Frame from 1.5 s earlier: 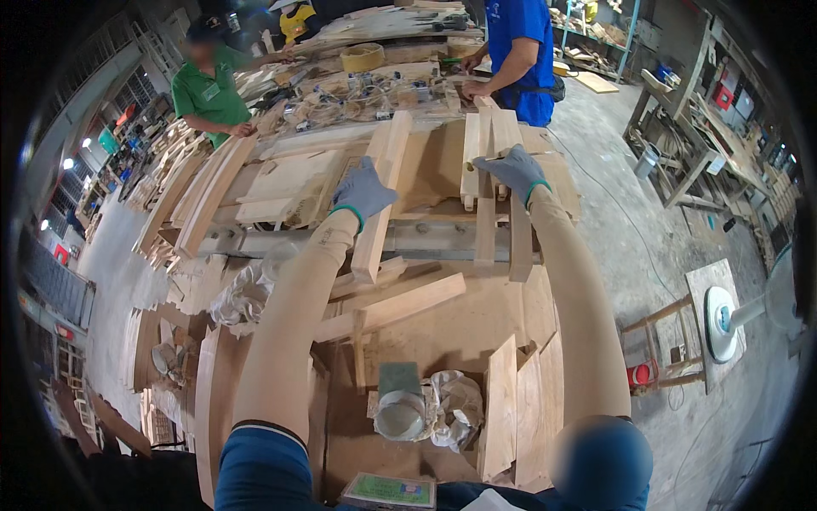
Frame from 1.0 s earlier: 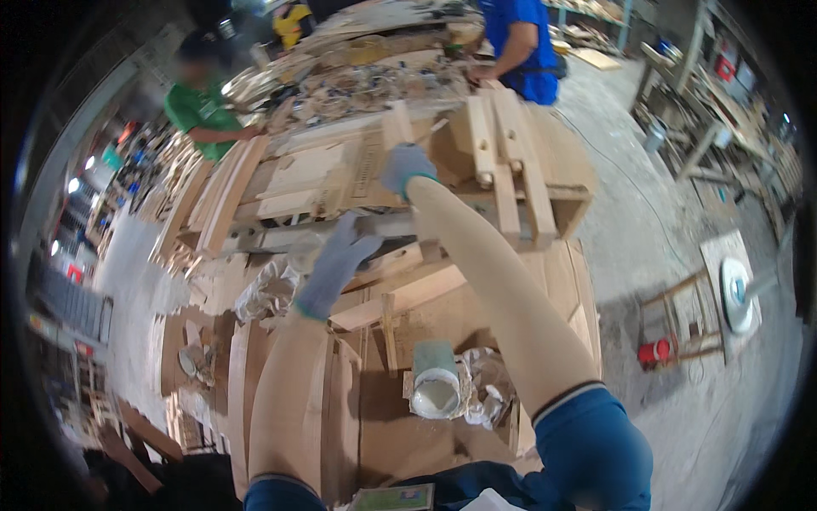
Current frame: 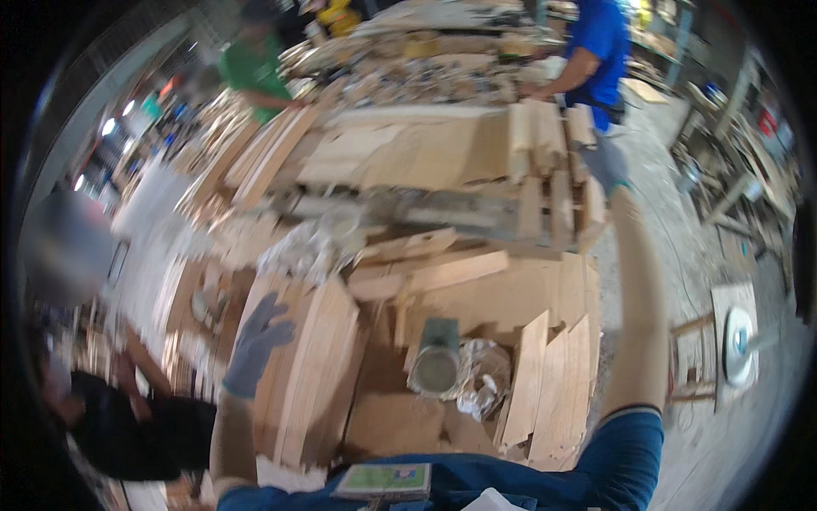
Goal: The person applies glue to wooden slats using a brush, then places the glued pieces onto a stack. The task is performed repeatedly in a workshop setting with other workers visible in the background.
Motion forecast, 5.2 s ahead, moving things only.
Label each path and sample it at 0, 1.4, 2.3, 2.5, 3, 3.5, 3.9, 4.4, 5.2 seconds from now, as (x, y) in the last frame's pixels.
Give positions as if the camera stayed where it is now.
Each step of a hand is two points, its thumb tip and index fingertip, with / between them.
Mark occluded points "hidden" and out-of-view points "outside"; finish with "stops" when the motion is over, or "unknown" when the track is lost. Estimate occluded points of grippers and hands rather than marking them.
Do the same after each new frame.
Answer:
single wooden slat: (588, 172) (572, 178) stops
pair of drilled wooden slats: (313, 364) (313, 364) (350, 352) (355, 347) (354, 341) (286, 348) (308, 412) (311, 414) (301, 412)
thin glue brush: hidden hidden (318, 410) (312, 368) hidden hidden hidden (479, 393) (484, 389)
left hand: (280, 326)/(276, 297) (266, 448)/(245, 434) (324, 470)/(301, 434) (327, 470)/(306, 430) (304, 406)/(324, 393) (219, 436)/(213, 374) (269, 483)/(262, 436) (283, 481)/(287, 439) (279, 481)/(281, 440)
right hand: (576, 144)/(592, 133) (303, 437)/(306, 414) (302, 414)/(320, 386) (291, 391)/(312, 359) (314, 447)/(320, 413) (330, 481)/(334, 439) (438, 429)/(439, 418) (463, 388)/(467, 387) (484, 385)/(479, 378)

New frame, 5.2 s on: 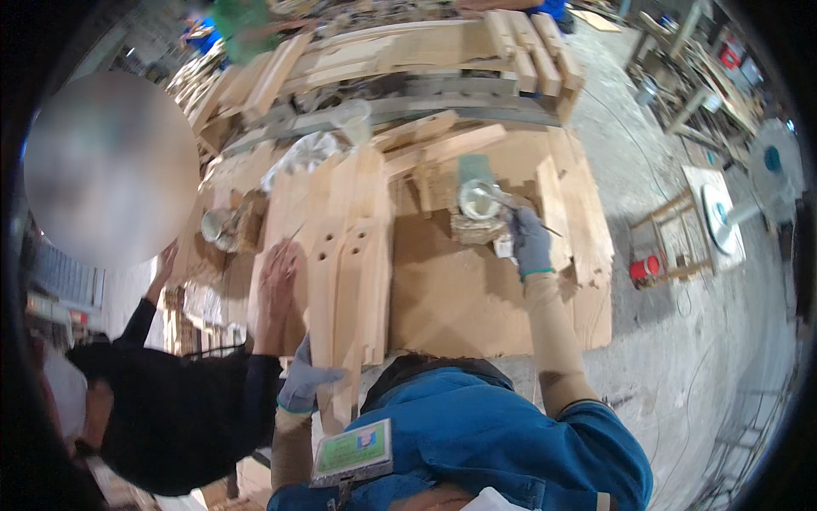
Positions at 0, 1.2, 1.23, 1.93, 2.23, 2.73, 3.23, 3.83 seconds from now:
pair of drilled wooden slats: (337, 319) (331, 332) (332, 329) (333, 326) (330, 329) (337, 310) (351, 328) (357, 326)
thin glue brush: (527, 217) (528, 211) (533, 207) (548, 200) (500, 197) (485, 145) (503, 203) (566, 227)
left hand: (345, 377)/(334, 329) (331, 373)/(323, 324) (332, 372)/(324, 323) (333, 360)/(327, 315) (336, 355)/(326, 312) (339, 335)/(330, 280) (356, 339)/(357, 283) (359, 343)/(363, 275)
right hand: (527, 212)/(520, 208) (526, 212)/(525, 210) (525, 210)/(526, 207) (522, 194)/(527, 191) (469, 211)/(471, 207) (464, 166)/(472, 168) (480, 209)/(490, 210) (541, 217)/(547, 195)

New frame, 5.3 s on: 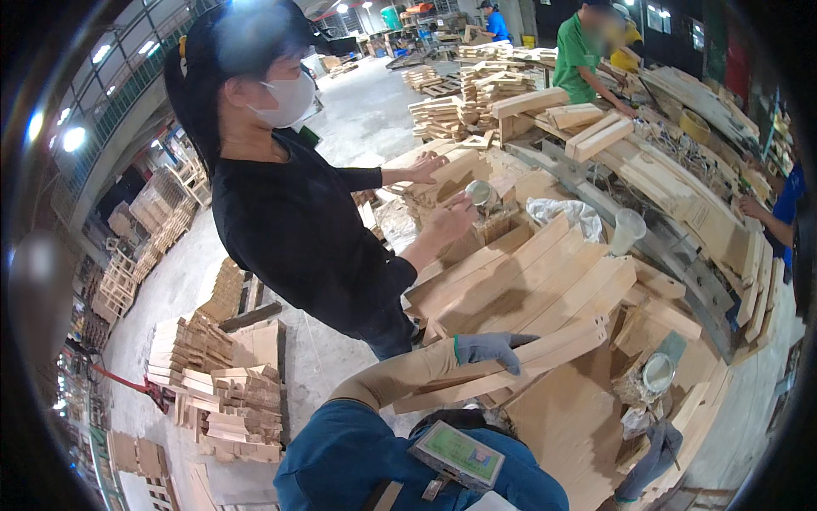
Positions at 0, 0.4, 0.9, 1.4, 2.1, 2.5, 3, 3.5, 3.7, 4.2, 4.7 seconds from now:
pair of drilled wooden slats: (511, 365) (508, 359) (517, 350) (509, 347) (545, 374) (536, 376) (521, 363) (502, 348) (498, 352) (504, 358) (504, 357)
thin glue brush: hidden hidden (674, 397) (670, 406) (662, 395) (651, 377) (627, 361) (623, 322) (621, 283) (630, 279) (633, 312)
left hand: (517, 373)/(544, 344) (494, 363)/(508, 346) (501, 360)/(515, 337) (493, 359)/(505, 334) (509, 403)/(544, 358) (501, 402)/(540, 359) (482, 392)/(522, 349) (471, 380)/(504, 338) (468, 383)/(502, 340) (468, 389)/(502, 346) (472, 392)/(502, 345)
right hand: (661, 428)/(663, 429) (668, 439)/(669, 437) (670, 390)/(672, 392) (669, 399)/(670, 398) (677, 401)/(673, 396) (653, 389)/(656, 391) (618, 372)/(623, 370) (637, 320)/(636, 322) (600, 281)/(607, 292) (613, 280)/(619, 291) (640, 299)/(644, 313)

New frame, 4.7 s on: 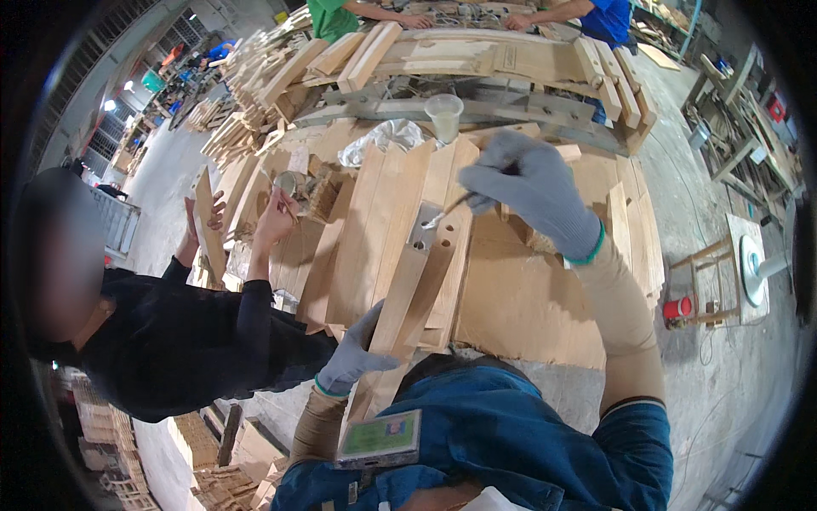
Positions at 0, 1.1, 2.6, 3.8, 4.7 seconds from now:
pair of drilled wooden slats: (402, 313) (398, 317) (394, 263) (421, 287) (407, 300)
thin glue brush: (475, 189) (504, 222) (598, 209) (578, 207) (529, 242)
left hand: (400, 365)/(393, 303) (399, 376)/(396, 309) (388, 309)/(386, 278) (417, 343)/(406, 278) (406, 365)/(392, 296)
right hand: (472, 173)/(489, 181) (502, 235)/(516, 230) (591, 208)/(593, 210) (597, 202)/(590, 203) (529, 249)/(541, 243)

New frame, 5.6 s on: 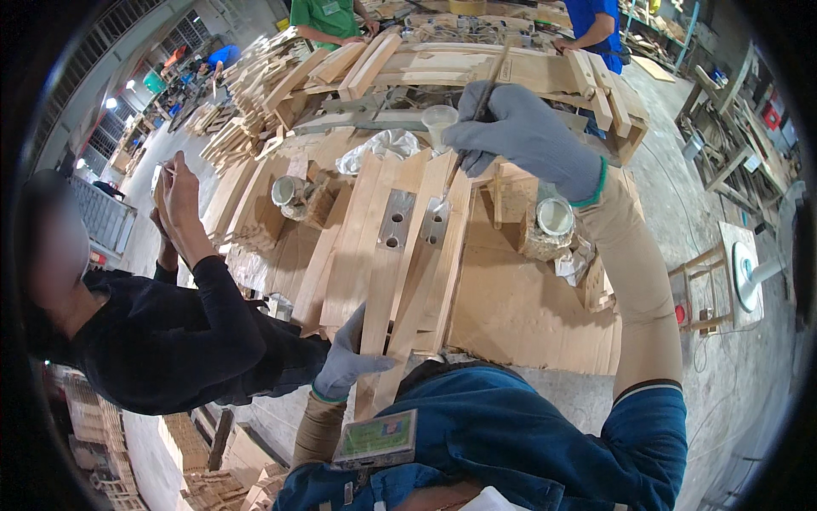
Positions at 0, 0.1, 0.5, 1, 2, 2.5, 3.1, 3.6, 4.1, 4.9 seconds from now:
pair of drilled wooden slats: (396, 304) (395, 305) (392, 303) (386, 298) (392, 302) (388, 308) (374, 300) (350, 296) (342, 188) (549, 97)
thin glue brush: (472, 125) (450, 139) (458, 137) (503, 234) (508, 247) (517, 229) (466, 231) (428, 229) hidden hidden
left hand: (393, 367)/(379, 301) (393, 367)/(378, 302) (392, 364)/(376, 302) (388, 361)/(379, 299) (388, 362)/(382, 304) (389, 368)/(377, 303) (383, 359)/(369, 294) (367, 340)/(345, 286) (354, 210)/(342, 172) (549, 199)/(541, 179)
right hand: (441, 148)/(461, 145) (432, 161)/(451, 157) (436, 158)/(462, 155) (500, 236)/(509, 238) (492, 248)/(504, 249) (487, 229)/(502, 231) (446, 242)/(454, 244) (413, 256)/(408, 256) (416, 314)/(437, 248) (546, 167)/(548, 146)

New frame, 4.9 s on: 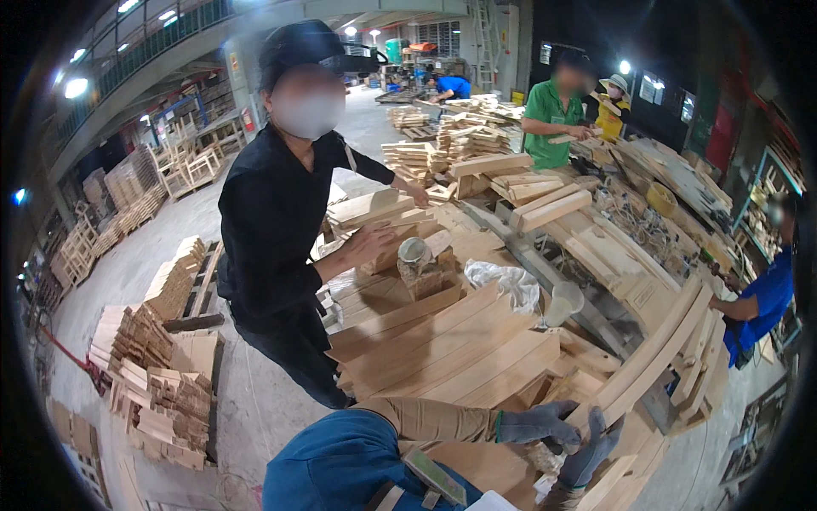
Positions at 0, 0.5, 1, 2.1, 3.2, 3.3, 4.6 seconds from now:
pair of drilled wooden slats: (648, 364) (667, 342) (675, 335) stops
left hand: (575, 440)/(587, 419) (641, 372)/(638, 376) (643, 365)/(632, 360) (434, 444)/(452, 416) (424, 443)/(445, 420) (426, 444)/(448, 421) (433, 447)/(453, 422)
right hand: (596, 417)/(615, 400) (660, 377)/(653, 374) (651, 411)/(650, 404) (517, 473)/(530, 459) outside outside (559, 504)/(584, 504)

